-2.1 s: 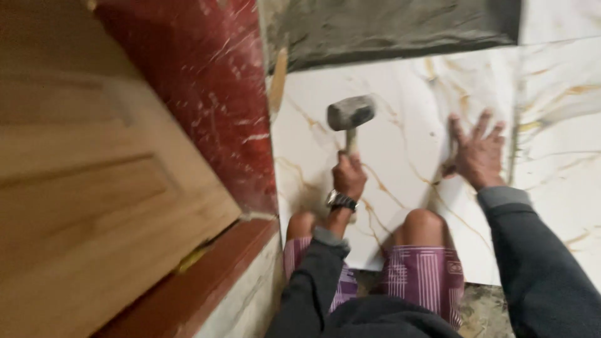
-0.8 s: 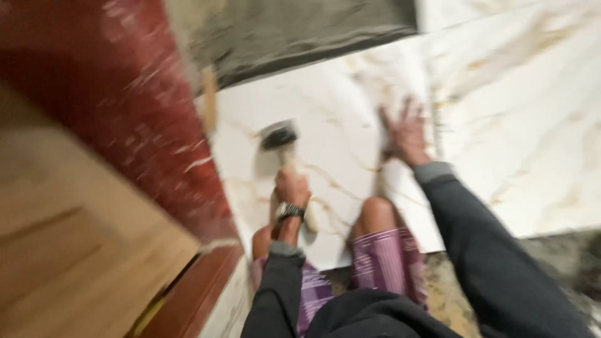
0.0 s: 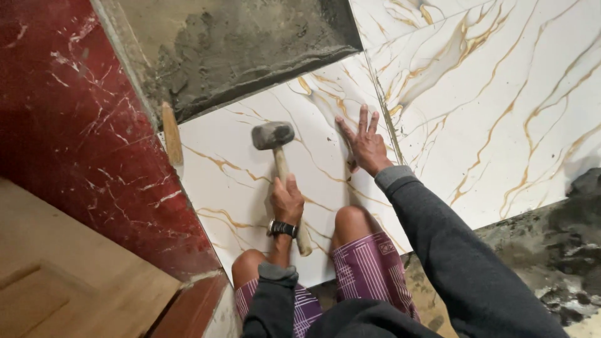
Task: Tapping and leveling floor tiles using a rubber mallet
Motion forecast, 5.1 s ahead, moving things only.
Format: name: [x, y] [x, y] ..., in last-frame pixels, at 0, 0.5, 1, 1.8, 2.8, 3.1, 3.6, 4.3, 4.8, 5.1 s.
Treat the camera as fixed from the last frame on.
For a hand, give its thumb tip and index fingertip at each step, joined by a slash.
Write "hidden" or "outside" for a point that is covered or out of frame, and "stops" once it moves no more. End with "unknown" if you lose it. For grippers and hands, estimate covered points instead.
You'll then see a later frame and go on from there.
rubber mallet with wooden handle: [280, 160] [255, 167] [269, 167] [260, 176] stops
left hand: [289, 181]/[287, 186] [272, 179]/[279, 185] [278, 181]/[280, 189] [285, 200]/[256, 191] [287, 209]/[251, 189] [288, 207]/[251, 189] [288, 210]/[253, 191] [289, 215]/[251, 191] stops
right hand: [360, 175]/[338, 120] [357, 174]/[339, 121] [358, 174]/[340, 120] [357, 175]/[340, 120] [350, 123]/[363, 69] [352, 122]/[361, 57] [394, 176]/[390, 138] [425, 241]/[407, 199] [403, 219]/[391, 190] [340, 179]/[313, 131]

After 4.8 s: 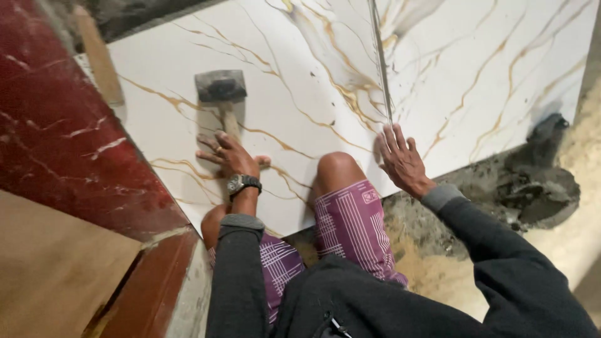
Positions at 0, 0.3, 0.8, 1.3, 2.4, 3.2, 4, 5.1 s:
rubber mallet with wooden handle: [228, 115] [228, 115] [233, 117] [224, 115] [223, 120] [234, 119] [201, 120] [235, 113]
left hand: [266, 154]/[222, 128] [266, 157]/[217, 129] [256, 153]/[232, 147] [244, 151]/[250, 164] [249, 150]/[250, 155] [253, 149]/[255, 160] [228, 150]/[240, 152] [246, 142]/[250, 150]
right hand: [385, 164]/[377, 133] [324, 120]/[296, 59] [323, 102]/[287, 43] [320, 105]/[294, 34] [323, 108]/[298, 37] [325, 106]/[298, 38] [326, 112]/[300, 43] [325, 109]/[300, 35]

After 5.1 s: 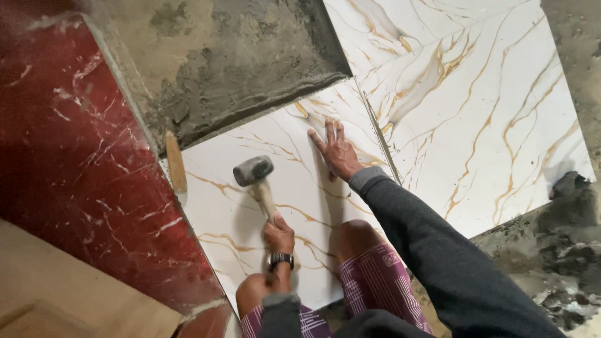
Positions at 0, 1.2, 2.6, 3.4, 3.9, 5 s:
rubber mallet with wooden handle: [263, 192] [250, 185] stops
left hand: [271, 215]/[276, 222] [284, 225]/[243, 201] [288, 220]/[240, 203] stops
right hand: [337, 182]/[311, 130] [354, 136]/[351, 82] [398, 225]/[395, 193] [439, 325]/[441, 314] unknown

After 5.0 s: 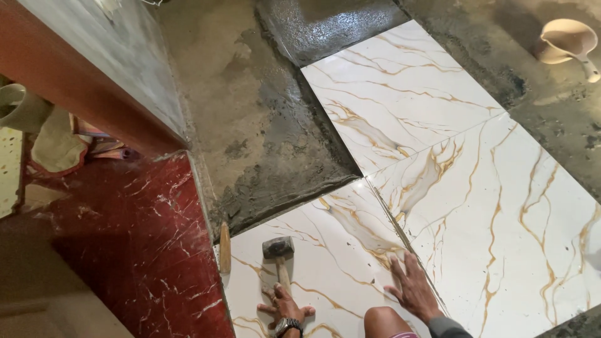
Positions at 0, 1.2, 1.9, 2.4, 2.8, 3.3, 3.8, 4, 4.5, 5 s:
right hand: [383, 287]/[392, 255] [454, 335]/[461, 328] [364, 250]/[377, 225] [357, 232]/[371, 208] [360, 237]/[372, 212] [369, 257]/[385, 232] [386, 282]/[406, 258] [393, 295]/[413, 271] [406, 321]/[428, 295] [409, 332]/[432, 305]

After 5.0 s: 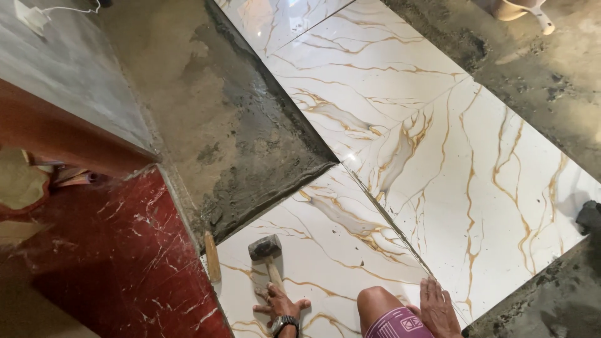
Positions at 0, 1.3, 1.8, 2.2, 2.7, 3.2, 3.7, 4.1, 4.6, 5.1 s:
right hand: [405, 306]/[423, 277] [420, 275]/[421, 277] [328, 236]/[332, 208] [337, 217]/[347, 192] [343, 214]/[355, 191] [350, 221]/[362, 195] [374, 256]/[388, 231] outside/[460, 321] [407, 278]/[413, 261] [427, 222]/[446, 212]

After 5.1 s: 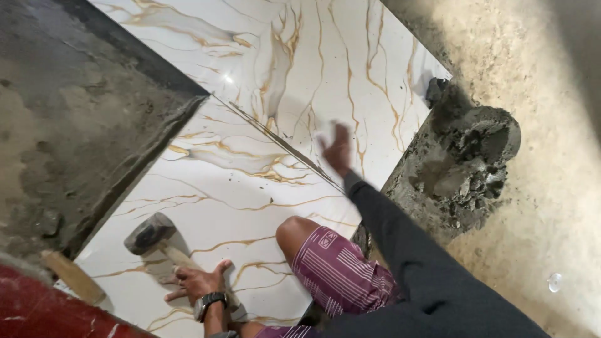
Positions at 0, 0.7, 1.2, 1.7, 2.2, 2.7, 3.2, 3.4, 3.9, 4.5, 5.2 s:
dark mortar-stained sponge: [437, 91] [433, 83] [268, 104] [209, 90] [277, 151] [348, 199] [374, 218] [379, 183] [269, 118] [227, 107] [325, 190]
left hand: [231, 256]/[180, 273] [226, 269]/[171, 278] [231, 265]/[180, 269] [235, 259]/[176, 272] [230, 263]/[176, 265] [231, 264]/[177, 266] [236, 257]/[177, 266] [233, 259]/[175, 265] [233, 255]/[173, 266] [233, 255]/[176, 265] [227, 260]/[174, 263]
right hand: [321, 136]/[335, 121] [400, 122]/[424, 88] [275, 116]/[270, 101] [235, 102]/[219, 95] [296, 158]/[287, 156] [364, 206]/[356, 205] [386, 214]/[383, 217] [393, 179]/[386, 182] [289, 108]/[289, 92] [238, 109]/[227, 93] [346, 201]/[327, 190]

